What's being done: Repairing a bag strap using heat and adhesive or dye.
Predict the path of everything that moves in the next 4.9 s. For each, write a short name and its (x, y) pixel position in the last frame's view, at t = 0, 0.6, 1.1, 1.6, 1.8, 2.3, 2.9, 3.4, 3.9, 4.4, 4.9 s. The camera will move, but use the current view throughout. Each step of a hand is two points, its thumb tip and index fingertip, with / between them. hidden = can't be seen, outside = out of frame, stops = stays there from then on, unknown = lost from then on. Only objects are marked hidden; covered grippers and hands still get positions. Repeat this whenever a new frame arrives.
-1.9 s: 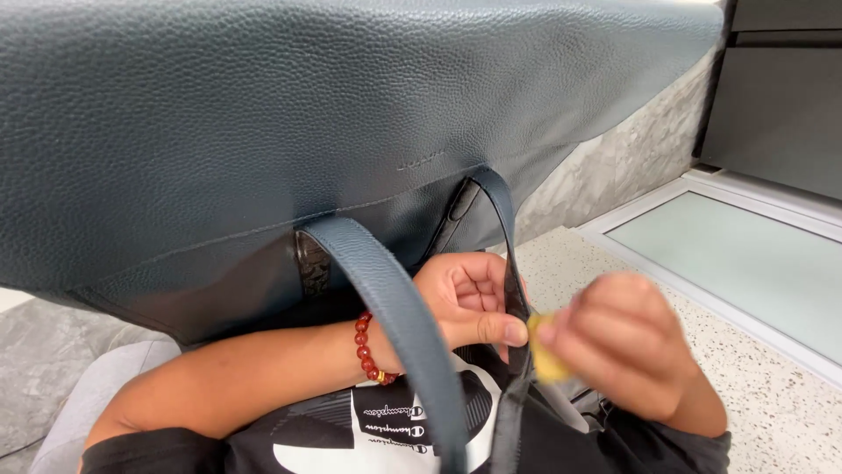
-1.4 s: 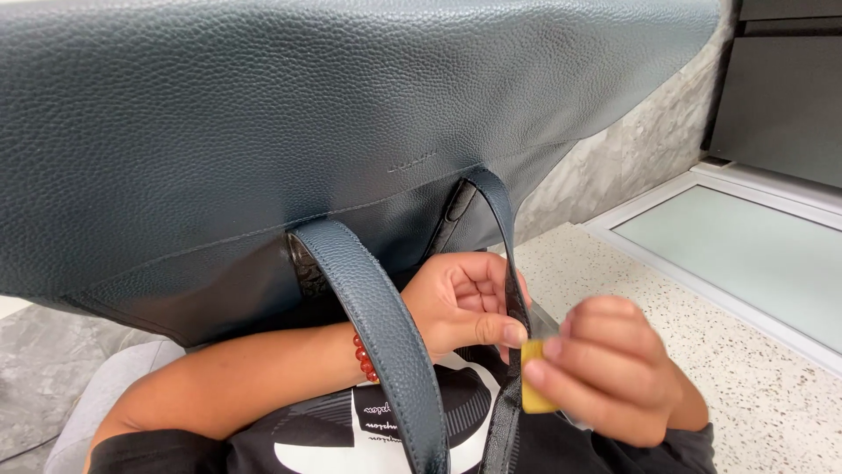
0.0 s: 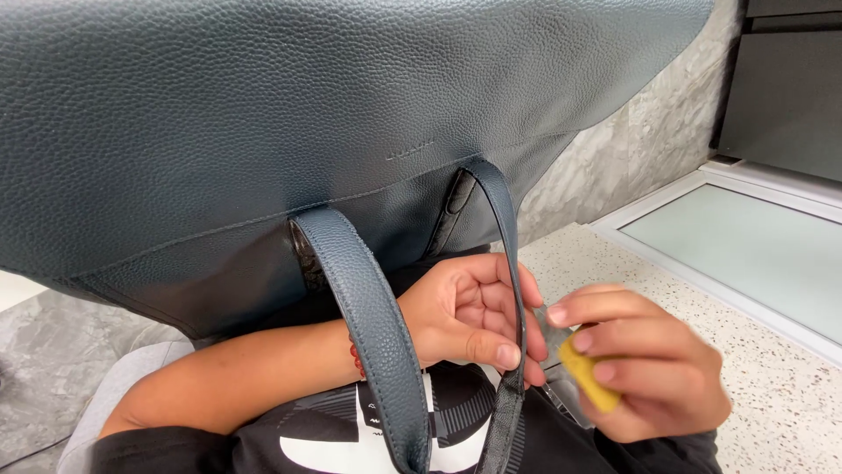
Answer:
small yellow and grey sanding pad: (588, 373) (546, 383) (551, 374) (549, 359) (560, 382) (605, 375) (569, 381) (529, 375) (536, 373) (538, 394) (539, 388)
left hand: (514, 354)/(538, 303) (516, 346)/(524, 301) (519, 343)/(520, 304) (522, 347)/(524, 305) (524, 350)/(527, 304) (525, 347)/(533, 301) (519, 359)/(561, 273) (514, 352)/(553, 262) (516, 350)/(553, 266) (517, 353)/(557, 273) (517, 352)/(546, 270)
right hand: (573, 346)/(614, 357) (534, 365)/(526, 381) (537, 360)/(533, 374) (528, 360)/(535, 368) (537, 370)/(545, 384) (575, 360)/(625, 363) (570, 387)/(580, 361) (524, 361)/(541, 356) (530, 363)/(548, 353) (531, 382)/(548, 367) (541, 367)/(559, 354)

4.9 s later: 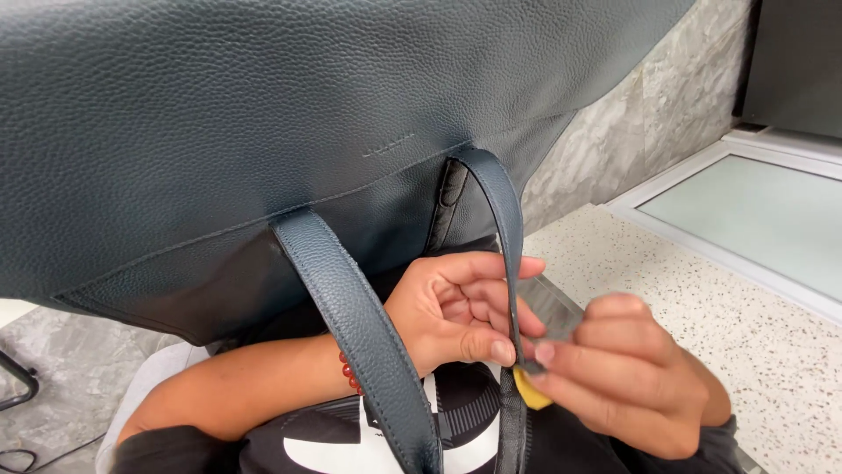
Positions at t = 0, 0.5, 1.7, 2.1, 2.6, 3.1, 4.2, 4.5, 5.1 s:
small yellow and grey sanding pad: (530, 384) (561, 366) (520, 378) (514, 383) (512, 335) (505, 346) (508, 359) (501, 362) (503, 315)
left hand: (508, 348)/(538, 263) (506, 349)/(544, 264) (503, 344)/(524, 274) (498, 346)/(525, 275) (504, 350)/(530, 276) (502, 351)/(529, 272) (500, 314)/(536, 287) (498, 318)/(527, 289) (495, 314)/(504, 289)
right hand: (533, 363)/(548, 349) (534, 346)/(562, 335) (524, 382)/(524, 360) (524, 372)/(525, 355) (522, 340)/(519, 324) (531, 352)/(512, 324) (505, 340)/(517, 324) (511, 349)/(514, 332) (536, 334)/(516, 307)

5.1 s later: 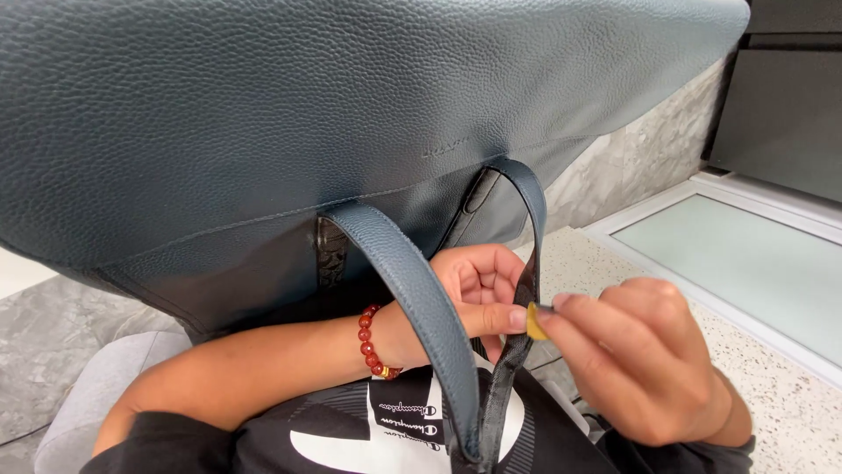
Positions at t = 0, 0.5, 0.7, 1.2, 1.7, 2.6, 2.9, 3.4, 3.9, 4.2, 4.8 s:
small yellow and grey sanding pad: (537, 320) (533, 324) (539, 356) (536, 356) (534, 357) (534, 402) (538, 396) (540, 375) (537, 394) (572, 362) (533, 365)
left hand: (523, 319)/(528, 296) (517, 318)/(520, 299) (518, 323)/(516, 302) (520, 326)/(514, 303) (518, 322)/(516, 300) (523, 332)/(540, 292) (527, 332)/(547, 297) (526, 333)/(548, 296) (525, 335)/(553, 299) (524, 339)/(556, 299) (526, 339)/(548, 299)
right hand: (566, 342)/(555, 313) (566, 371)/(550, 321) (556, 379)/(545, 342) (549, 349)/(550, 329) (541, 355)/(547, 331) (530, 393)/(544, 374) (531, 367)/(549, 365) (536, 361)/(549, 351) (546, 381)/(558, 376) (559, 337)/(584, 335) (553, 367)/(543, 367)

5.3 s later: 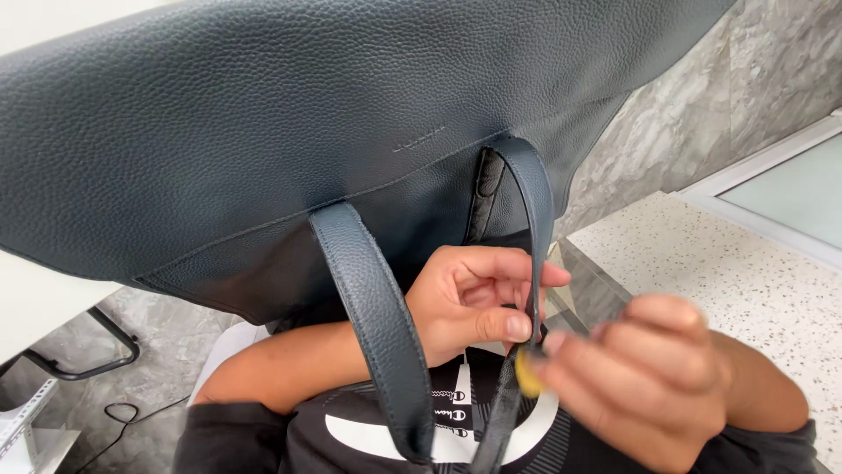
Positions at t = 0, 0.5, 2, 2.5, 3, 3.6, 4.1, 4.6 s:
blue leather bag with handles: (357, 145) (359, 148) (363, 149) (371, 152) (379, 152) stops
small yellow and grey sanding pad: (528, 370) (525, 390) (535, 343) (518, 365) (514, 349) (545, 333) (510, 317) (514, 314)
left hand: (527, 331)/(559, 290) (526, 333)/(560, 288) (523, 330)/(559, 274) (528, 334)/(555, 275) (520, 333)/(551, 271) (510, 334)/(548, 276) (506, 315)/(540, 276) (510, 318)/(538, 276)
right hand: (543, 368)/(538, 362) (536, 371)/(542, 363) (542, 346)/(549, 325) (535, 332)/(539, 324) (544, 334)/(536, 312) (550, 338)/(547, 316) (527, 343)/(519, 312) (529, 344)/(517, 313)

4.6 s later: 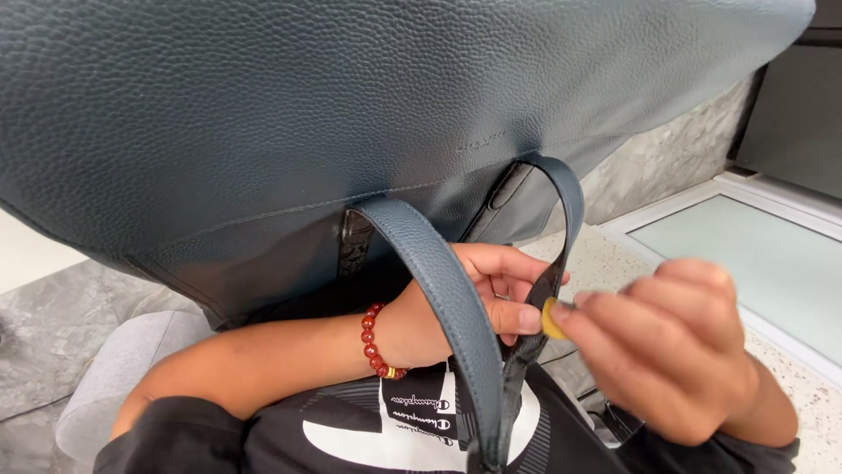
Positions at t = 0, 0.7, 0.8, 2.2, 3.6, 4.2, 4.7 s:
small yellow and grey sanding pad: (554, 317) (554, 349) (531, 383) (582, 368) (590, 359) (548, 374) (529, 383)
left hand: (536, 321)/(559, 283) (541, 320)/(568, 279) (541, 320)/(568, 278) (508, 381)/(534, 309) (505, 374)/(520, 342) (503, 374)/(521, 342) (504, 367)/(524, 334)
right hand: (563, 347)/(563, 316) (564, 368)/(561, 349) (558, 375)/(553, 360) (555, 357)/(587, 347) (590, 344)/(601, 335) (577, 363)/(564, 356) (566, 360)/(560, 338)

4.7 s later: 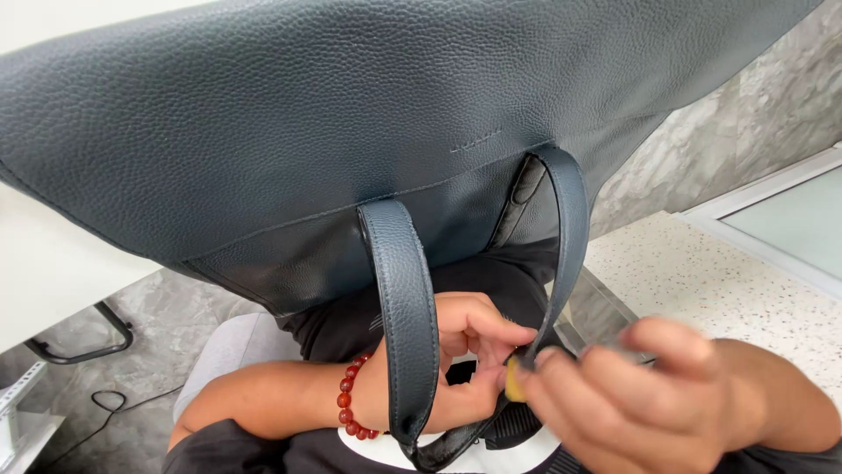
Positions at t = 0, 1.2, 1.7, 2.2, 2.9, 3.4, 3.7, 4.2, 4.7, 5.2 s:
small yellow and grey sanding pad: (516, 378) (531, 348) (532, 332) (588, 323) (531, 342) (520, 365) (531, 372) (543, 351) (521, 353) (541, 326)
left hand: (508, 364)/(524, 331) (507, 369)/(532, 335) (504, 357)/(525, 322) (496, 364)/(518, 328) (504, 360)/(518, 325) (505, 359)/(520, 324) (499, 355)/(519, 320) (502, 355)/(525, 325) (499, 341)/(520, 317) (500, 353)/(523, 324)
right hand: (557, 356)/(546, 333) (589, 384)/(557, 315) (589, 372)/(554, 312) (590, 317)/(596, 302) (582, 329)/(554, 299) (564, 375)/(536, 340) (550, 367)/(541, 356) (553, 347)/(553, 339) (552, 354)/(531, 339) (554, 349)/(546, 315)

